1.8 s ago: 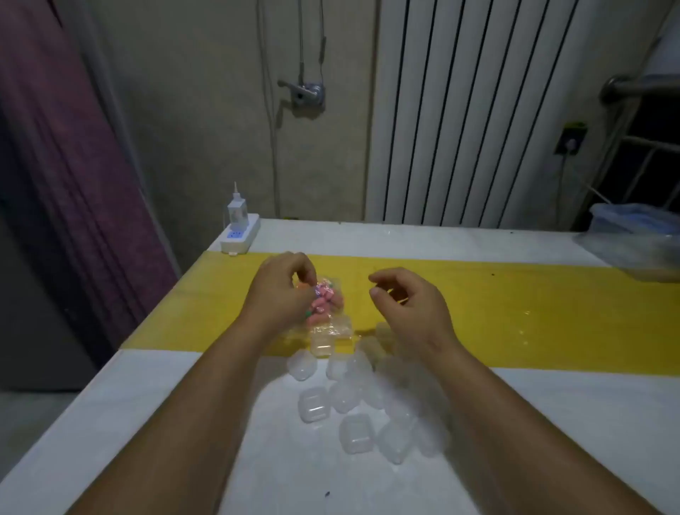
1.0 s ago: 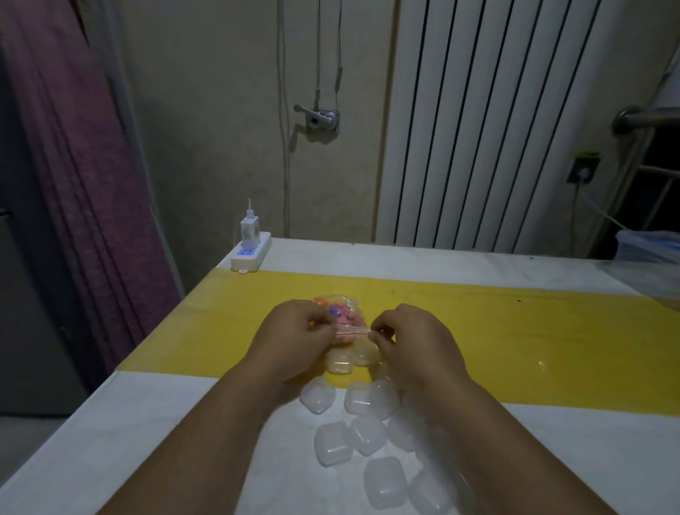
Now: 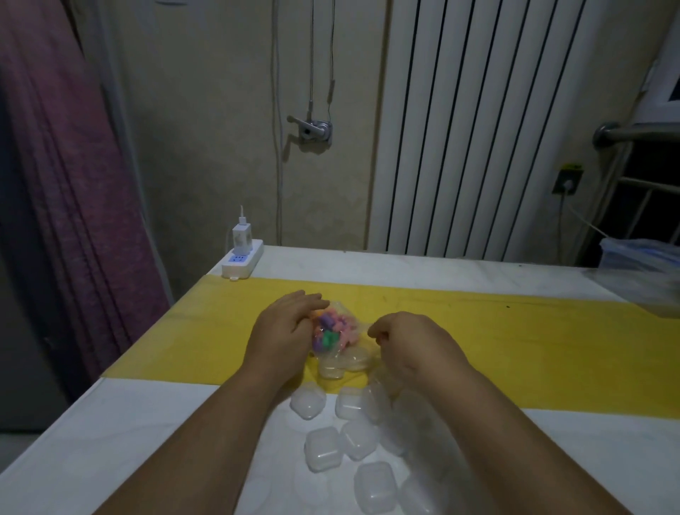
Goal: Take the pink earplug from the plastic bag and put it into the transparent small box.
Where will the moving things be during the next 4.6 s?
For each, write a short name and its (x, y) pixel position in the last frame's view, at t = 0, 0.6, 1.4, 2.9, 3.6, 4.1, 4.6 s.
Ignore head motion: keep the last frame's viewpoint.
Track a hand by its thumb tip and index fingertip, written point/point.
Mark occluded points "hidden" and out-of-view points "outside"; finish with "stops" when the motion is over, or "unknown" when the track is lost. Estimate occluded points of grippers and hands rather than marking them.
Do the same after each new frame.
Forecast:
clear plastic bag of colorful earplugs: (337, 331) (331, 324) (332, 323) (332, 324) (336, 326) (334, 322) (364, 344)
pair of pink earplugs: hidden hidden hidden hidden (350, 344) (358, 315) (372, 309)
left hand: (306, 312)/(328, 300) (313, 327)/(333, 312) (322, 325)/(335, 310) (324, 330)/(333, 310) (319, 340)/(335, 311) (316, 329)/(323, 304) (360, 311)/(365, 292)
right hand: (388, 344)/(363, 324) (346, 348)/(339, 341) (344, 336)/(345, 338) (351, 347)/(347, 351) (349, 348)/(354, 341) (360, 307)/(359, 306) (372, 308)/(375, 307)

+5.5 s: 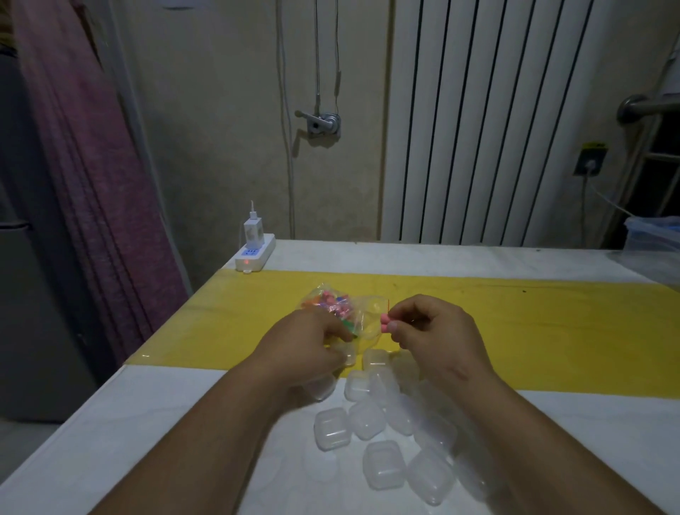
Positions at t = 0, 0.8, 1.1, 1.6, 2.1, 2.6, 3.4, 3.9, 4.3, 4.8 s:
small transparent box: (343, 354) (350, 311) (362, 304) (365, 302) (367, 307) (363, 310) (362, 305) (356, 317) stops
pair of pink earplugs: (386, 324) (387, 319) (378, 329) (380, 326) (377, 326) (384, 323) (382, 335) (406, 296) (374, 314) (370, 316)
left hand: (346, 352)/(353, 334) (341, 300)/(359, 291) (356, 309)/(353, 293) (362, 323)/(362, 289) (369, 321)/(367, 292) (364, 310)/(370, 299) (345, 290)/(358, 276) (372, 327)/(374, 297) (377, 331)/(376, 300) (373, 334)/(374, 303)
right hand: (388, 323)/(387, 320) (391, 312)/(382, 308) (378, 313)/(373, 320) (385, 314)/(374, 320) (378, 310)/(372, 329) (386, 314)/(378, 316) (384, 322)/(380, 338) (412, 295)/(412, 291) (378, 311)/(381, 313) (374, 312)/(376, 315)

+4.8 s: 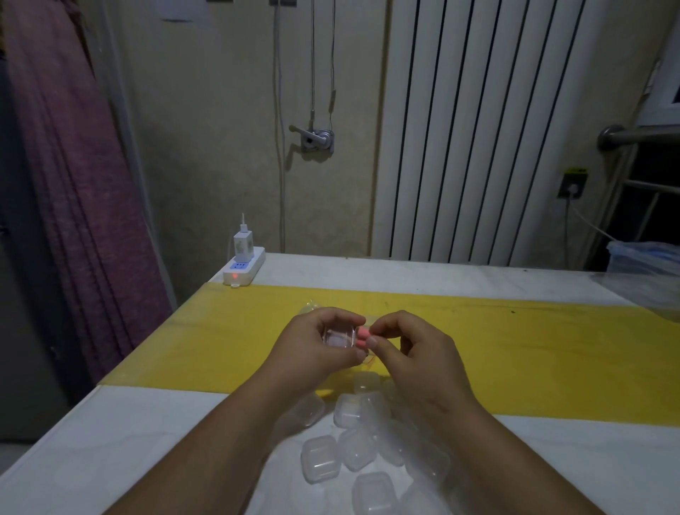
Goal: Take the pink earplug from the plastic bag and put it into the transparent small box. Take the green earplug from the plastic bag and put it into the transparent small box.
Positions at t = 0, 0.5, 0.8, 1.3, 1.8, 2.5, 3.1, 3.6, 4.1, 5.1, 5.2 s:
clear plastic bag of colorful earplugs: (340, 328) (340, 328) (340, 328) (340, 328) (340, 328) (333, 330) (324, 329) (328, 328) (364, 328) stops
small transparent box: (346, 339) (347, 337) (356, 331) (368, 334) (326, 375) (334, 382) stops
pair of pink earplugs: (362, 338) (364, 337) (374, 337) (368, 336) (327, 376) (334, 382) stops
pair of green earplugs: hidden hidden hidden hidden (338, 345) (338, 345) (347, 338) (356, 332) (381, 342) stops
left hand: (365, 357)/(366, 324) (366, 354)/(364, 319) (352, 324)/(352, 305) (371, 344)/(358, 312) (321, 373)/(330, 367) (331, 338)/(332, 326) (322, 334)/(322, 334) (326, 333)/(324, 332) (375, 339)/(377, 331) (337, 373)/(316, 369) (334, 398)/(313, 381)
right hand: (367, 334)/(369, 338) (370, 328)/(366, 328) (379, 326)/(397, 318) (375, 322)/(376, 324) (400, 330)/(393, 326) (370, 349)/(355, 349) (341, 350)/(330, 343) (356, 336)/(359, 337) (384, 344)/(381, 340) stops

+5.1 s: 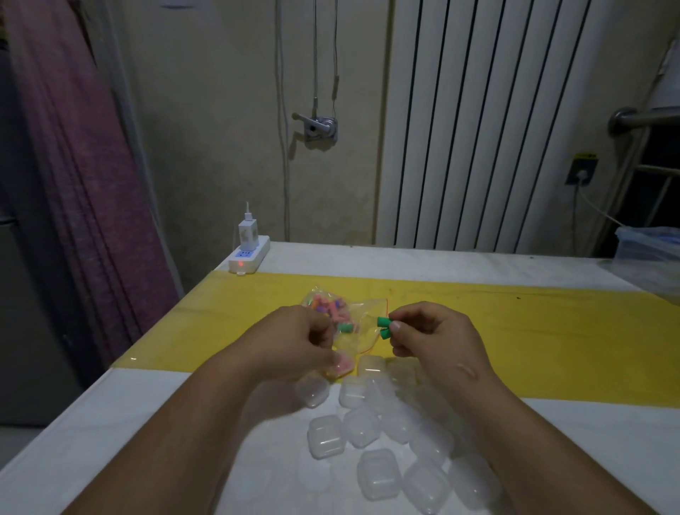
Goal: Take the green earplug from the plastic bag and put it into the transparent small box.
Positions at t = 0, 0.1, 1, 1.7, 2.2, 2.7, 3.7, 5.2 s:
small transparent box: (312, 390) (313, 390) (360, 319) (358, 322) (364, 321) (370, 327) (354, 323) (378, 316)
pair of green earplugs: (384, 327) (385, 329) (377, 344) (379, 351) (378, 347) (386, 345) (393, 334) (378, 317)
left hand: (342, 356)/(321, 352) (340, 379)/(319, 363) (362, 337)/(358, 317) (369, 345)/(353, 317) (368, 337)/(361, 319) (378, 326)/(377, 307) (363, 335)/(373, 307) (367, 322)/(375, 301)
right hand: (393, 325)/(389, 321) (393, 327)/(388, 323) (376, 336)/(371, 337) (378, 335)/(368, 340) (376, 331)/(369, 335) (385, 332)/(376, 342) (394, 322)/(393, 326) (388, 308)/(386, 306)

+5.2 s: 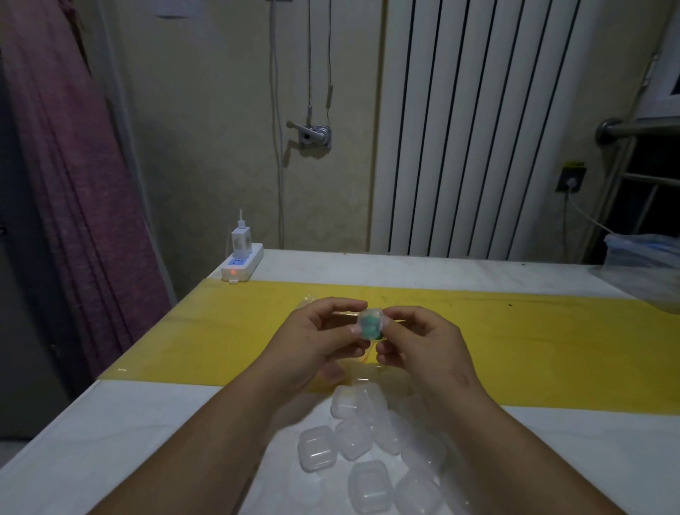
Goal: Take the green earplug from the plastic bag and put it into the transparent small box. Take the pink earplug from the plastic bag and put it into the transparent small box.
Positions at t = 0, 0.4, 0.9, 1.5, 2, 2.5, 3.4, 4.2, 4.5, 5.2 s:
clear plastic bag of colorful earplugs: (342, 320) (342, 320) (342, 320) (325, 323) (307, 315) (302, 314) (303, 314) (301, 314) (302, 316) (307, 315)
small transparent box: (370, 325) (369, 329) (310, 385) (316, 393) stops
pair of green earplugs: (370, 326) (369, 329) (310, 386) (316, 393) stops
left hand: (359, 331)/(366, 310) (359, 329)/(362, 315) (311, 366)/(318, 366) (319, 331)/(325, 309) (316, 333)/(319, 323) stops
right hand: (380, 317)/(377, 315) (372, 325)/(374, 327) (388, 329)/(381, 327) (359, 326)/(355, 332) (340, 328)/(333, 330) (329, 334)/(330, 328) (325, 321)/(328, 322) (321, 332)/(325, 325) (333, 340)/(327, 335) (347, 303)/(345, 302)

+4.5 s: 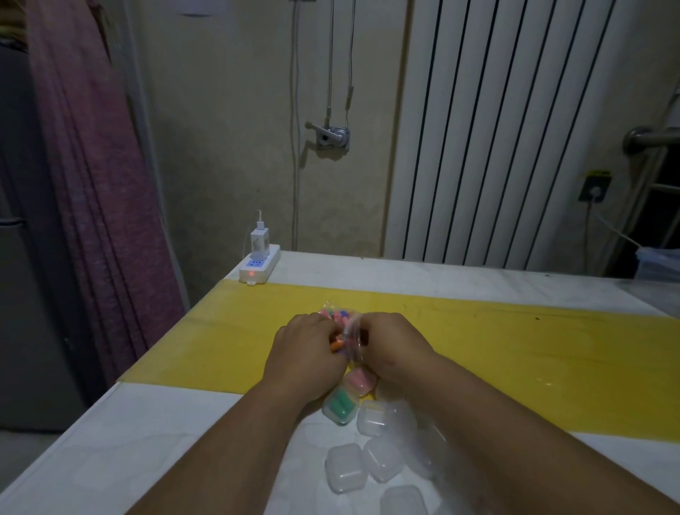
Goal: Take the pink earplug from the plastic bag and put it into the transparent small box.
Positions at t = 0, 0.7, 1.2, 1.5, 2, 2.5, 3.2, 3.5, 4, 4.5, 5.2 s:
clear plastic bag of colorful earplugs: (343, 331) (348, 330) (384, 350) (380, 342) (354, 333) (348, 334) (338, 329) (337, 328) (338, 328) (358, 332) (354, 323)
pink earplug: hidden (378, 317) (414, 331) (417, 338) hidden hidden hidden hidden hidden (403, 337) (432, 360)
green earplug: hidden hidden (410, 342) (415, 349) (373, 348) (356, 344) hidden hidden hidden (359, 347) hidden
pink earplug: hidden hidden hidden hidden hidden hidden hidden hidden hidden (404, 342) (396, 359)
left hand: (341, 345)/(342, 334) (340, 345)/(342, 330) (376, 333)/(395, 322) (350, 318)/(371, 308) (323, 334)/(347, 318) (322, 334)/(341, 311) (332, 331)/(333, 303) (331, 330)/(332, 305) (328, 332)/(332, 304) (328, 335)/(337, 316) (393, 352)/(394, 343)
right hand: (356, 350)/(351, 344) (373, 313)/(371, 312) (413, 347)/(414, 330) (414, 345)/(417, 337) (382, 339)/(380, 343) (375, 335)/(361, 339) (352, 322)/(346, 323) (351, 315)/(346, 323) (357, 318)/(350, 317) (401, 331)/(403, 347) (418, 376)/(422, 355)

